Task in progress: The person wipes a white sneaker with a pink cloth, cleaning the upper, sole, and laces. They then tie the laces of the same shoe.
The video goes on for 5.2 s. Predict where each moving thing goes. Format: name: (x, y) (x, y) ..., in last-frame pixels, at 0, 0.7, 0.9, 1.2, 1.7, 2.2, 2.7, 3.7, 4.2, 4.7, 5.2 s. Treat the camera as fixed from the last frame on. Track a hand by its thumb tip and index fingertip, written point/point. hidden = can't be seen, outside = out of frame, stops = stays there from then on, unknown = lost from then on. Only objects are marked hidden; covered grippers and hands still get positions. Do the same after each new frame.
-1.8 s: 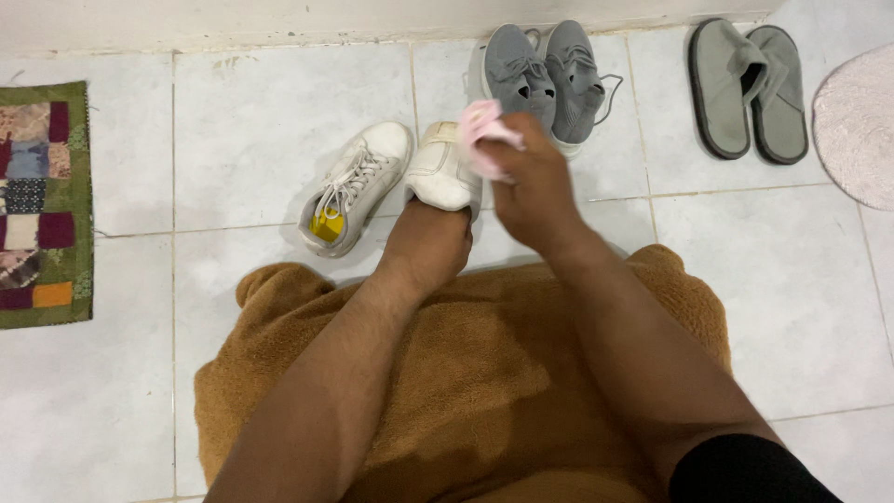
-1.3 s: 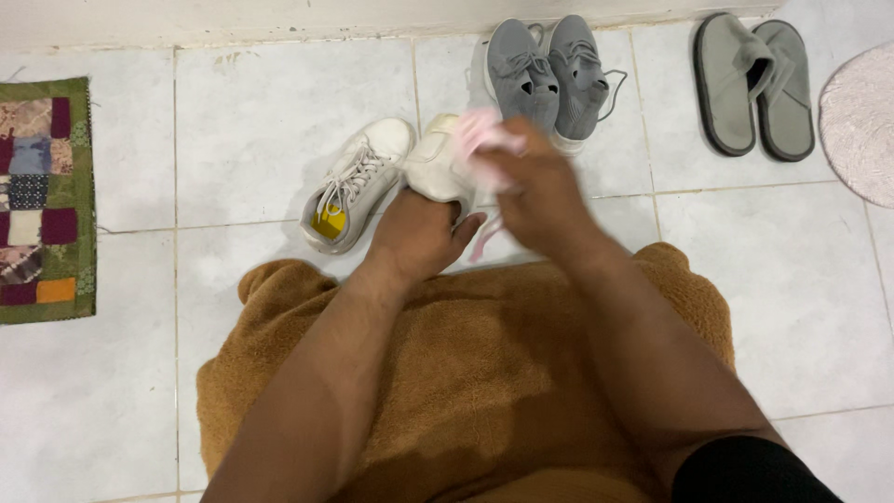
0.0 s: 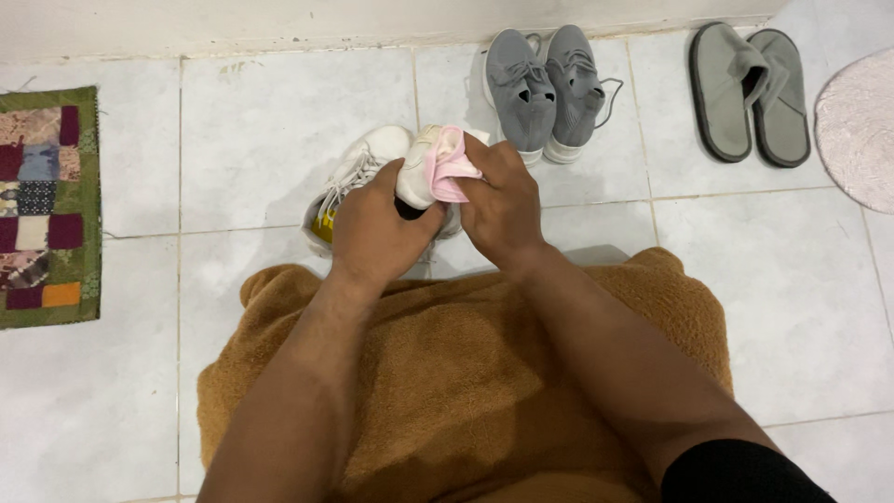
white sneaker: (422, 176) (418, 173) (419, 170) (397, 170) (395, 171) (413, 160) (415, 163) (402, 160) (405, 155) (388, 153) (399, 152)
pink cloth: (448, 163) (452, 171) (461, 168) (441, 180) (448, 194) (447, 157) (461, 155) (472, 157) (446, 177) (445, 190) (449, 167)
left hand: (445, 205)/(416, 167) (439, 193)/(387, 148) (435, 188)/(383, 148) (397, 169)/(371, 167) (385, 162)/(364, 169) (422, 175)/(387, 160) (445, 189)/(388, 154) (407, 172)/(378, 150) (413, 169)/(388, 142) (424, 183)/(353, 144) (418, 184)/(369, 142)
right hand: (458, 185)/(450, 165) (458, 189)/(444, 170) (459, 187)/(448, 166) (451, 204)/(433, 181) (454, 220)/(443, 200) (455, 181)/(437, 160) (451, 180)/(440, 164) (462, 170)/(450, 148) (444, 203)/(432, 183) (452, 218)/(437, 197) (453, 195)/(437, 172)

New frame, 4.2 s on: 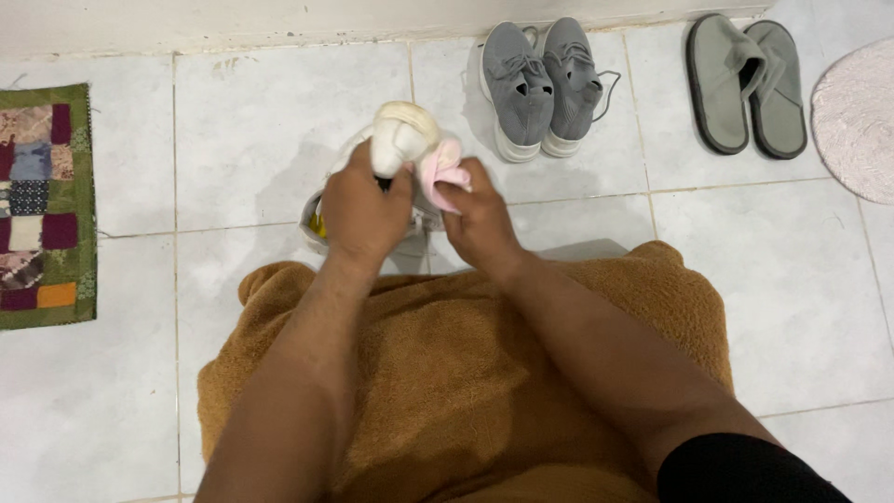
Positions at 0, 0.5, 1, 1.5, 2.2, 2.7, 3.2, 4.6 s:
white sneaker: (401, 151) (384, 149) (395, 149) (370, 145) (375, 148) (376, 148) (388, 146) (393, 144)
pink cloth: (443, 173) (441, 187) (445, 163) (437, 187) (441, 166) (435, 179) (443, 168) (448, 152)
left hand: (409, 166)/(383, 139) (420, 180)/(348, 140) (414, 181)/(365, 139) (413, 174)/(323, 141) (400, 168)/(336, 146) (398, 168)/(332, 146) (417, 184)/(353, 135) (423, 187)/(356, 133)
right hand: (440, 199)/(428, 180) (449, 215)/(434, 194) (449, 192)/(433, 168) (451, 213)/(426, 192) (448, 194)/(427, 166) (452, 206)/(426, 185) (442, 189)/(425, 170) (448, 181)/(430, 159)

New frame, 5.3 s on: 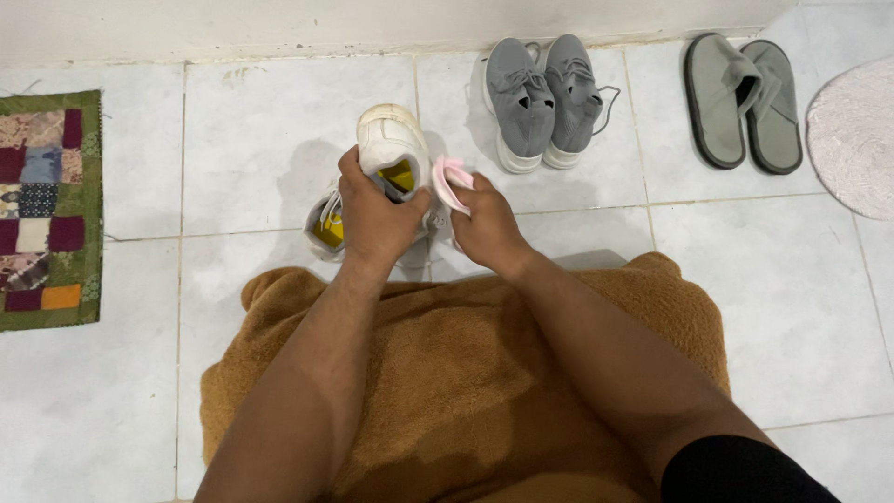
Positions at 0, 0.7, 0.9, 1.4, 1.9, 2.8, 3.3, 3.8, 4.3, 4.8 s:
pink cloth: (451, 183) (455, 176) (455, 175) (442, 200) (446, 195) (451, 179) (428, 201) (451, 208) (464, 204) (464, 202)
left hand: (425, 192)/(358, 148) (428, 198)/(364, 147) (430, 202)/(370, 152) (421, 190)/(358, 155) (422, 195)/(361, 157) (426, 198)/(369, 152) (404, 164)/(355, 156) (394, 163)/(351, 159) (399, 164)/(355, 159) (406, 167)/(357, 159)
right hand: (454, 207)/(437, 184) (455, 197)/(441, 185) (454, 194)/(443, 181) (447, 231)/(430, 213) (447, 221)/(432, 203) (450, 202)/(431, 178) (432, 229)/(413, 206) (462, 238)/(449, 221) (471, 222)/(458, 210) (470, 220)/(462, 207)

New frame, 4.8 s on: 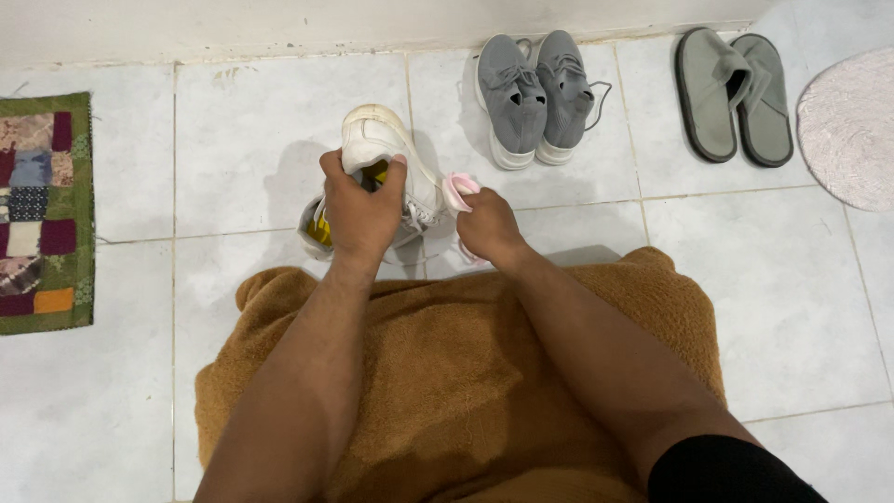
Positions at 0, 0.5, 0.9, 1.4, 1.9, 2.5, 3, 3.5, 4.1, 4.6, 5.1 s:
white sneaker: (388, 159) (386, 155) (405, 157) (415, 179) (428, 205) (423, 198) (434, 205) (430, 208) (418, 199) (407, 194) (408, 191)
pink cloth: (460, 197) (448, 178) (454, 149) (436, 157) (476, 142) (457, 161) (445, 157) (449, 173) (446, 161) (457, 181) (457, 161)
left hand: (399, 161)/(349, 154) (410, 164)/(362, 149) (432, 180)/(385, 144) (443, 205)/(405, 147) (402, 221)/(436, 163) (396, 178)/(391, 136) (411, 184)/(409, 144) (406, 180)/(405, 140) (381, 177)/(388, 139) (368, 166)/(375, 132) (361, 161)/(366, 132)
right hand: (466, 215)/(458, 202) (452, 193)/(437, 182) (453, 172)/(436, 154) (452, 182)/(426, 165) (483, 160)/(463, 160) (477, 188)/(447, 174) (473, 184)/(442, 163) (477, 192)/(444, 180) (469, 196)/(437, 166) (470, 213)/(459, 197) (462, 191)/(446, 168)

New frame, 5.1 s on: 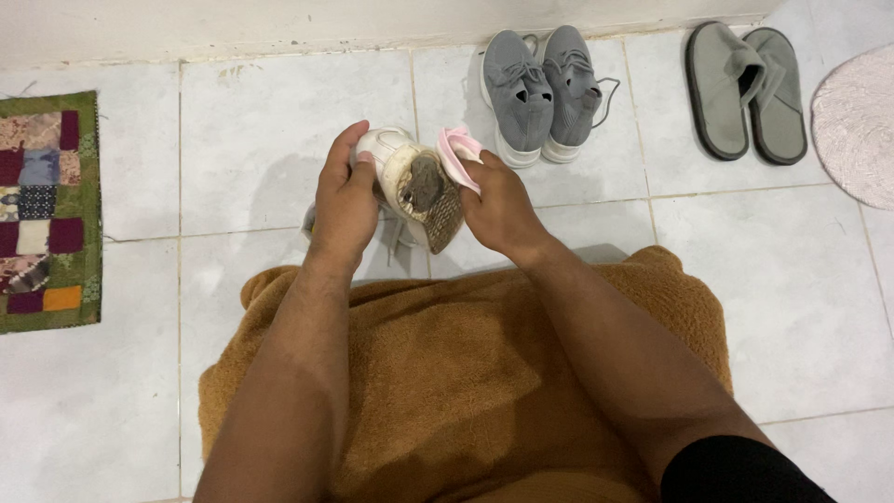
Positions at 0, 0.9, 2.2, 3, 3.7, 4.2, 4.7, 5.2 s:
white sneaker: (409, 187) (401, 178) (401, 197) (424, 226) (439, 216) (440, 179) (436, 185) (435, 193)
pink cloth: (460, 156) (439, 196) (454, 172) (468, 183) (486, 172) (474, 236) (487, 187) (489, 137)
left hand: (363, 157)/(368, 128) (366, 154)/(368, 127) (391, 209)/(385, 168) (380, 254)/(383, 233) (401, 260)/(406, 257) (445, 230)/(416, 238) (431, 232)/(419, 233) (407, 201)/(408, 189)
right hand: (464, 187)/(449, 164) (452, 223)/(430, 202) (455, 190)/(445, 182) (479, 203)/(469, 191) (489, 188)/(489, 178) (471, 240)/(472, 233) (481, 189)/(489, 189) (486, 162)/(483, 146)

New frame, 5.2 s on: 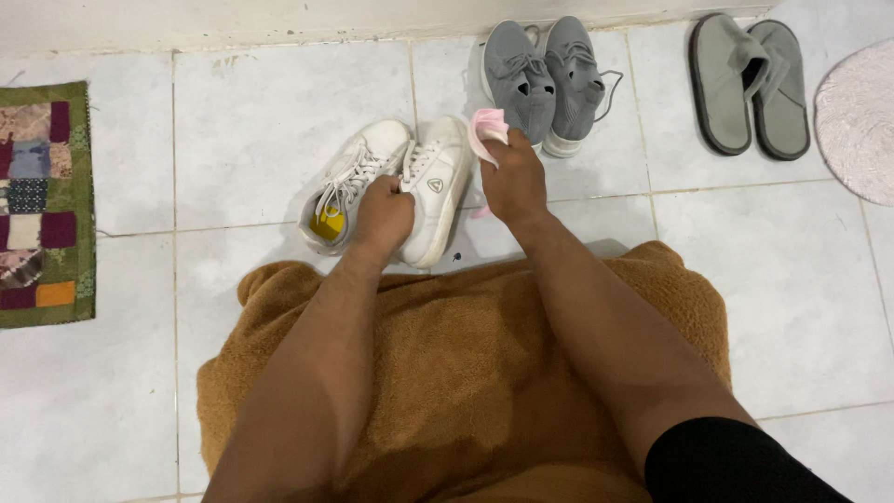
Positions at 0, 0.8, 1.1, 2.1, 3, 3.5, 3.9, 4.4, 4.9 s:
white sneaker: (433, 190) (438, 212) (437, 211) (437, 221) (440, 203) (445, 211) (435, 217) stops
pink cloth: (487, 134) (475, 155) (472, 162) (441, 180) (493, 135) (510, 141) (474, 172) (481, 163) (468, 194)
left hand: (405, 198)/(406, 186) (410, 207)/(415, 199) (410, 206)/(415, 203) (409, 210)/(417, 208) (426, 198)/(421, 204) (423, 227)/(416, 225) (405, 240)/(401, 240) stops
right hand: (484, 159)/(482, 143) (489, 185)/(480, 172) (482, 190)/(476, 184) (462, 207)/(442, 187) (490, 165)/(483, 151) (515, 168)/(505, 155) (478, 194)/(481, 193) (489, 190)/(481, 179) (489, 214)/(473, 211)

